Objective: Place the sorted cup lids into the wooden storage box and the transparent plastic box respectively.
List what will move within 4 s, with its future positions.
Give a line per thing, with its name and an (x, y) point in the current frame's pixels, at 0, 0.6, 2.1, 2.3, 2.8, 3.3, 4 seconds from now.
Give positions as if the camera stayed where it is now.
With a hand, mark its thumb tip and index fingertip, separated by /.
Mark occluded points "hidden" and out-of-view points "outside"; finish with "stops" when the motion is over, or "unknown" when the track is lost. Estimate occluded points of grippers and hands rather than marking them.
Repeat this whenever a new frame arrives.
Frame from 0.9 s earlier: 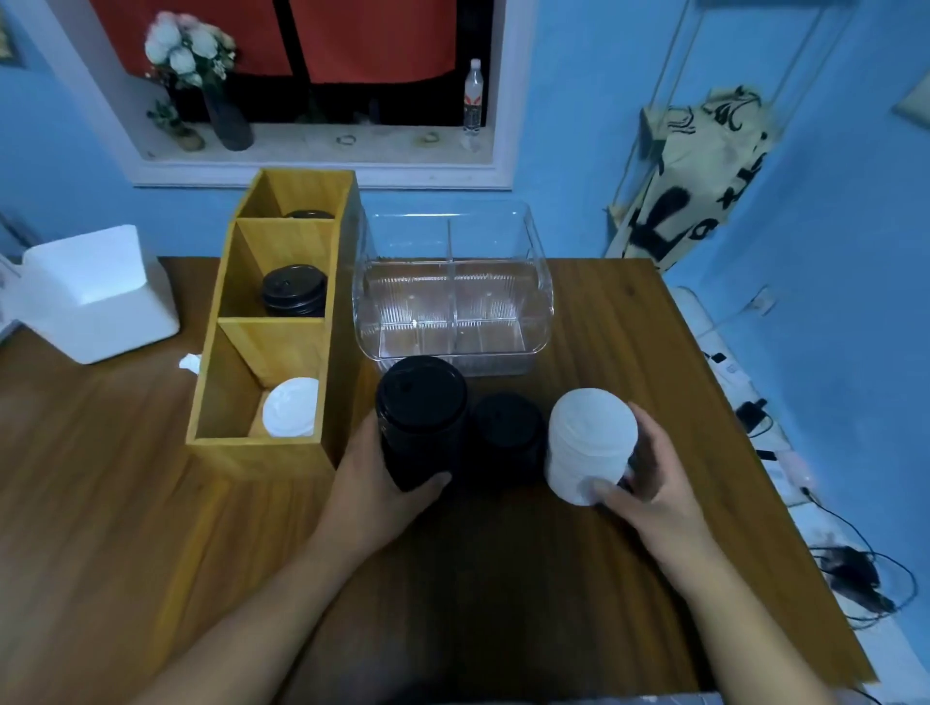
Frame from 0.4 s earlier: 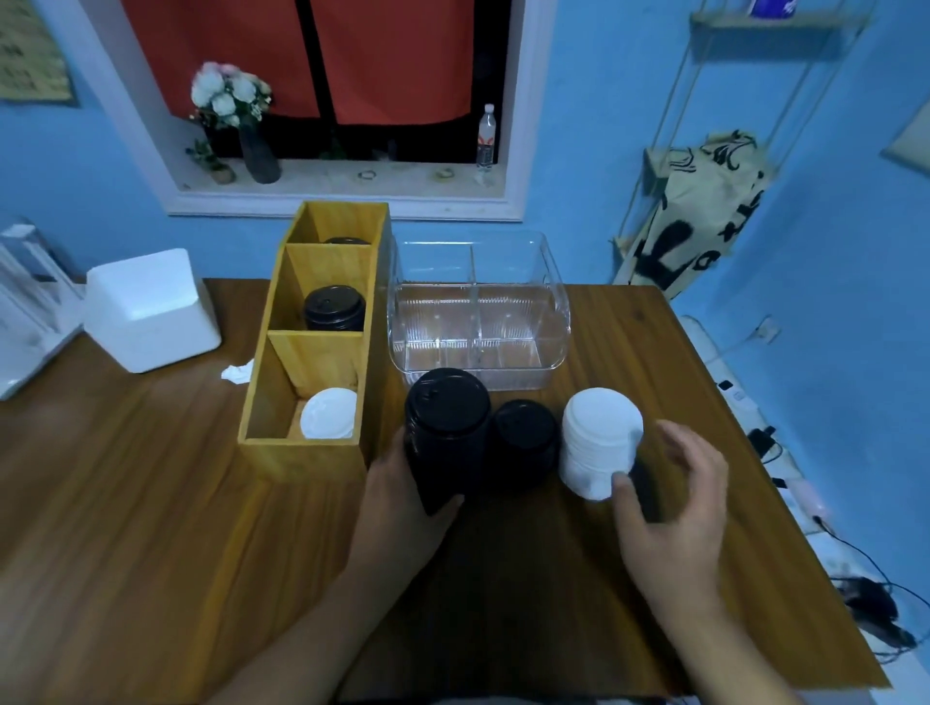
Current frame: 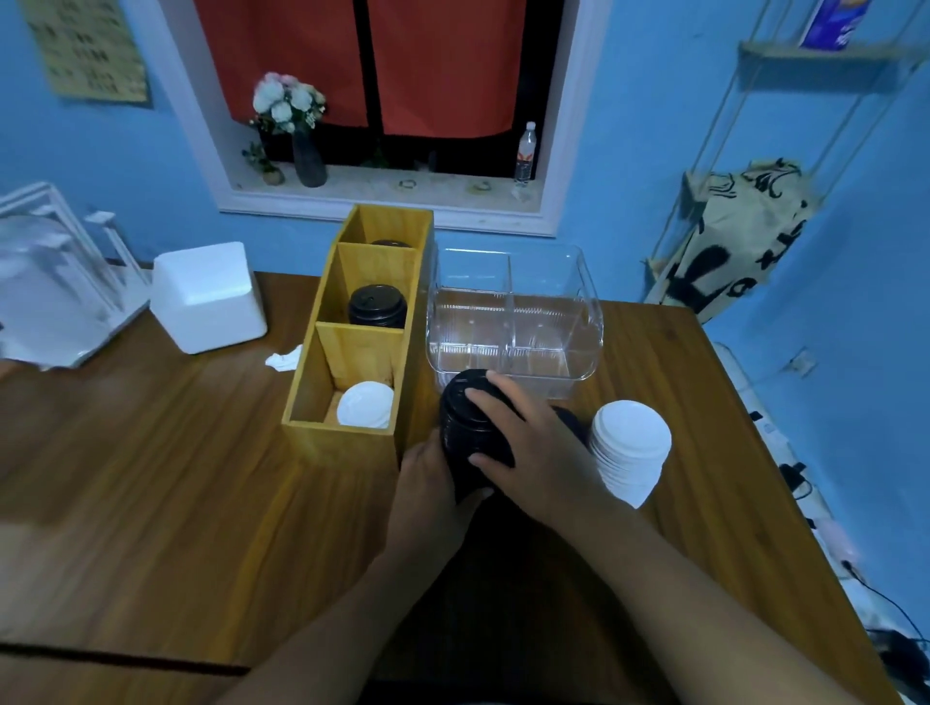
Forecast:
tall stack of black cup lids: (474, 427) (433, 318) (379, 200) stops
short stack of black cup lids: (570, 433) (570, 433) (570, 433) (570, 433) (570, 433) (537, 452) (524, 447)
left hand: (491, 491)/(458, 422) (443, 394)/(392, 318) (383, 239)/(360, 170) (384, 234)/(363, 180) (370, 259)/(318, 185) (540, 481)/(519, 417) (529, 490)/(508, 421)
right hand: (472, 452)/(473, 382) (429, 341)/(427, 251) (372, 221)/(369, 172) (375, 228)/(370, 177) (444, 210)/(447, 159) (531, 472)/(527, 422) (530, 479)/(523, 422)

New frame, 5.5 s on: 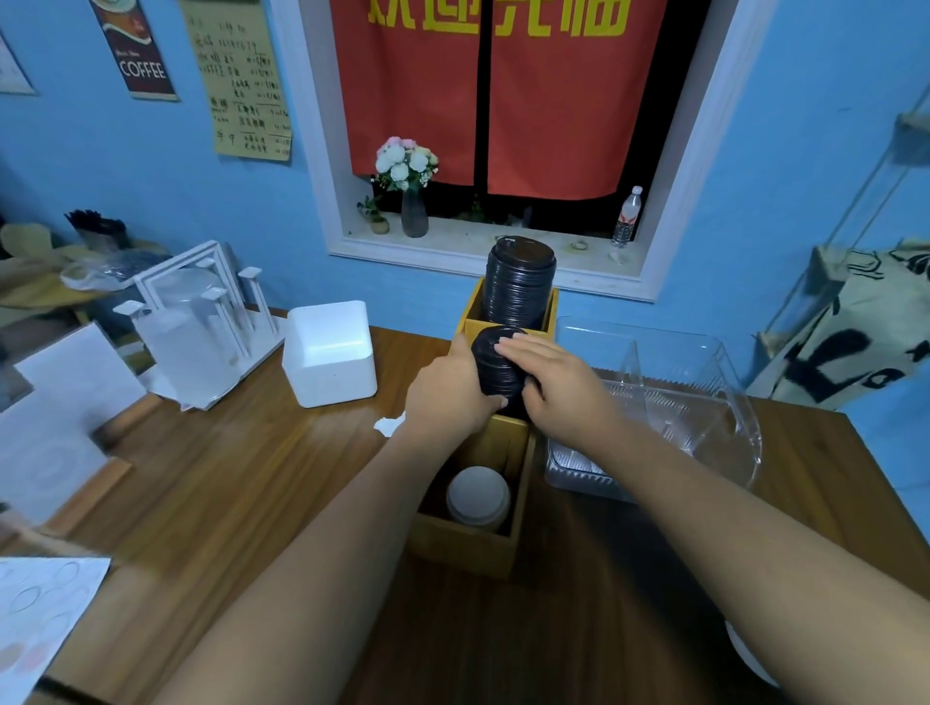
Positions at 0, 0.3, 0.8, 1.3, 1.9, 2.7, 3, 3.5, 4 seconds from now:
stack of white cup lids: (747, 650) (747, 650) (747, 650) (747, 650) (806, 624) (499, 448) (483, 442) (480, 455) (487, 469)
left hand: (505, 394)/(469, 347) (501, 394)/(469, 355) (539, 474)/(511, 417) (766, 696)/(737, 588) (809, 694)/(763, 583) (522, 518)/(471, 429) (493, 500)/(453, 434) (491, 506)/(441, 411) (491, 491)/(456, 414)
right hand: (537, 384)/(503, 351) (533, 400)/(500, 352) (659, 445)/(634, 395) (899, 660)/(868, 593) (830, 691)/(844, 634) (519, 477)/(525, 419) (497, 474)/(505, 425) (503, 477)/(495, 430) (507, 487)/(491, 451)

